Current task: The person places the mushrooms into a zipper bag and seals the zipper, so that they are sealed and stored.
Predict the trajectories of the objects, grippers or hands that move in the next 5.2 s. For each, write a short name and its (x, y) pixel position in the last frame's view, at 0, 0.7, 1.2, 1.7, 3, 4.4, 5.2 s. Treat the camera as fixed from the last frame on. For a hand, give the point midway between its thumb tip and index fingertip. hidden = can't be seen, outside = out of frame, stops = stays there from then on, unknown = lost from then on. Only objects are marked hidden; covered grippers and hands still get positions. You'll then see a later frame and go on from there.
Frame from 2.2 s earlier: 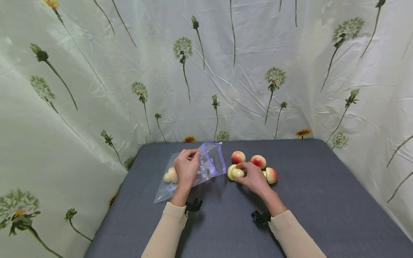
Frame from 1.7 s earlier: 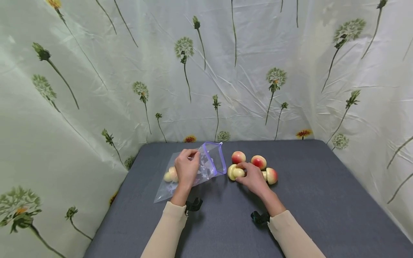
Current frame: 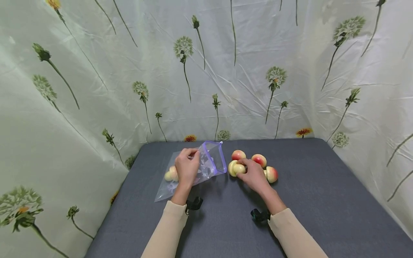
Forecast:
red-capped cream mushroom: (236, 168) (235, 161) (233, 158) (228, 156) (217, 157) (199, 173) (199, 173)
right hand: (236, 169) (235, 162) (233, 158) (228, 156) (216, 156) (217, 157) (229, 157)

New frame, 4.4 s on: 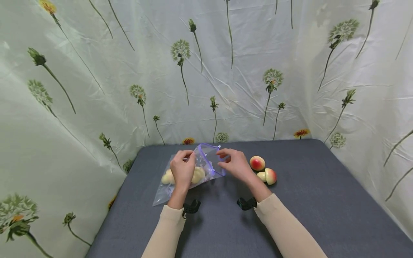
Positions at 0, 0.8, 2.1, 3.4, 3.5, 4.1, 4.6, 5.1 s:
right hand: (215, 160) (228, 159) (234, 155) (230, 162) stops

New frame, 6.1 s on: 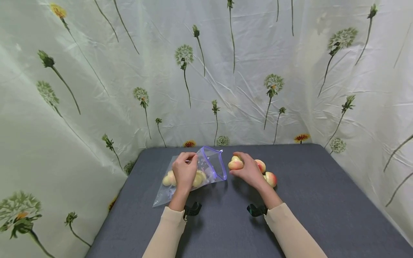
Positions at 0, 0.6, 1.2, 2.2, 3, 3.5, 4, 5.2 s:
red-capped cream mushroom: (236, 163) (233, 165) (227, 167) (222, 168) (218, 165) (219, 164) (218, 161) (209, 176)
right hand: (230, 163) (228, 164) (221, 166) (216, 169) (214, 168) (216, 167) stops

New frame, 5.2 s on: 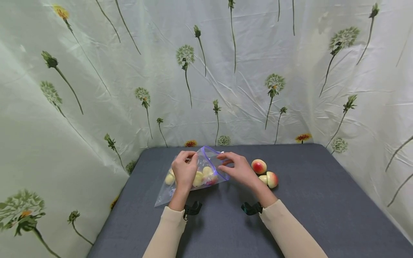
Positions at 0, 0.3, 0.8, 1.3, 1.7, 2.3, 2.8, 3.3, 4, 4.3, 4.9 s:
left hand: (195, 154) (195, 155) (196, 155) (198, 155) (200, 156) (202, 158) stops
right hand: (216, 164) (221, 166) (229, 168) (241, 170) (249, 172) (260, 177) (260, 180) stops

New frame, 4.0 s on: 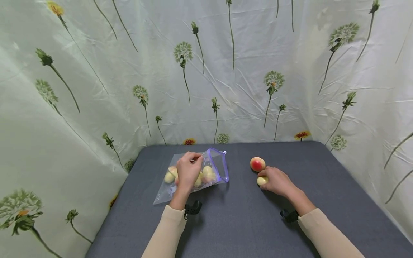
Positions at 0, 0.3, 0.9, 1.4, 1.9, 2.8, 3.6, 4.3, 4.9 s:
red-capped cream mushroom: (264, 181) (264, 180) (263, 180) (261, 181) (254, 179) (237, 168) (224, 163) (214, 164) (209, 166)
right hand: (259, 183) (259, 182) (257, 181) (255, 178) (249, 176) (237, 166) (224, 161) (215, 162) (211, 164)

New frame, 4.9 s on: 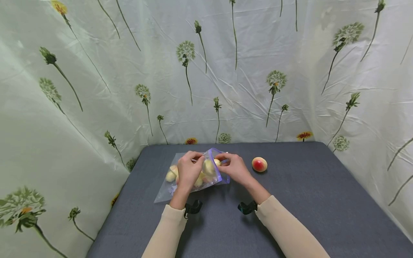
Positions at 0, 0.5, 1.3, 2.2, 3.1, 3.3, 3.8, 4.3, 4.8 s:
red-capped cream mushroom: (211, 166) (202, 177) stops
right hand: (213, 164) (211, 169) (220, 167) (248, 158) (261, 157) (261, 158) (259, 164) (255, 168) (253, 168)

